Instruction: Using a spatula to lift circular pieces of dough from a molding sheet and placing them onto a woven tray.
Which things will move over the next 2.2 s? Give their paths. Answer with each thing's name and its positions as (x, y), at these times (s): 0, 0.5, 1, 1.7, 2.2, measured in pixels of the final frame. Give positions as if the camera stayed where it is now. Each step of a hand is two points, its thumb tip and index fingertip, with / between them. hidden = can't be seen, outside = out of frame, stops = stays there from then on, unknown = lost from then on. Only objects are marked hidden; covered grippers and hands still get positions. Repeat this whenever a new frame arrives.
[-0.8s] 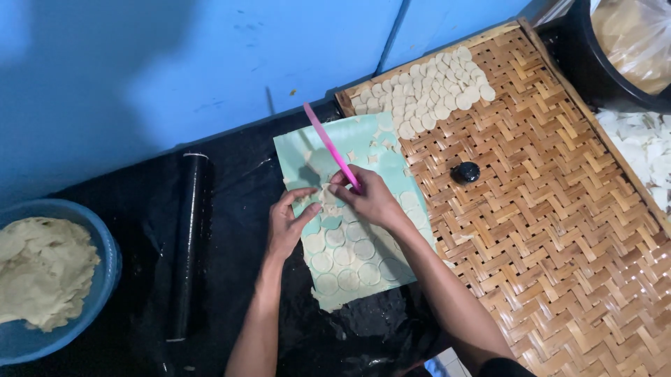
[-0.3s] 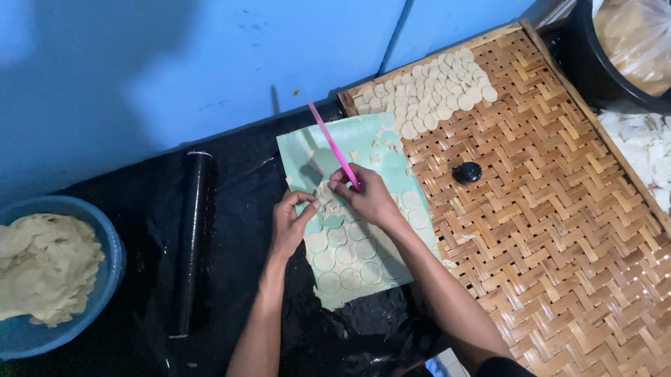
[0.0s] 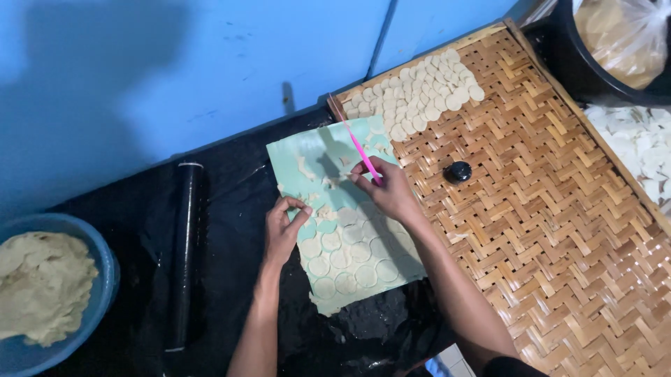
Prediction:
pink plastic spatula: (363, 154) (483, 83) (505, 55) (508, 66) (455, 203)
round dough piece: (349, 176) (428, 123) (483, 86) (490, 81) (497, 82)
left hand: (309, 210)/(304, 211) (305, 210)/(306, 206) (297, 208)/(297, 209) (294, 208)/(289, 208) (295, 202)/(268, 176)
right hand: (353, 178)/(356, 175) (474, 115)/(482, 112) (487, 83)/(497, 80) (498, 89)/(501, 98) (470, 234)/(472, 225)

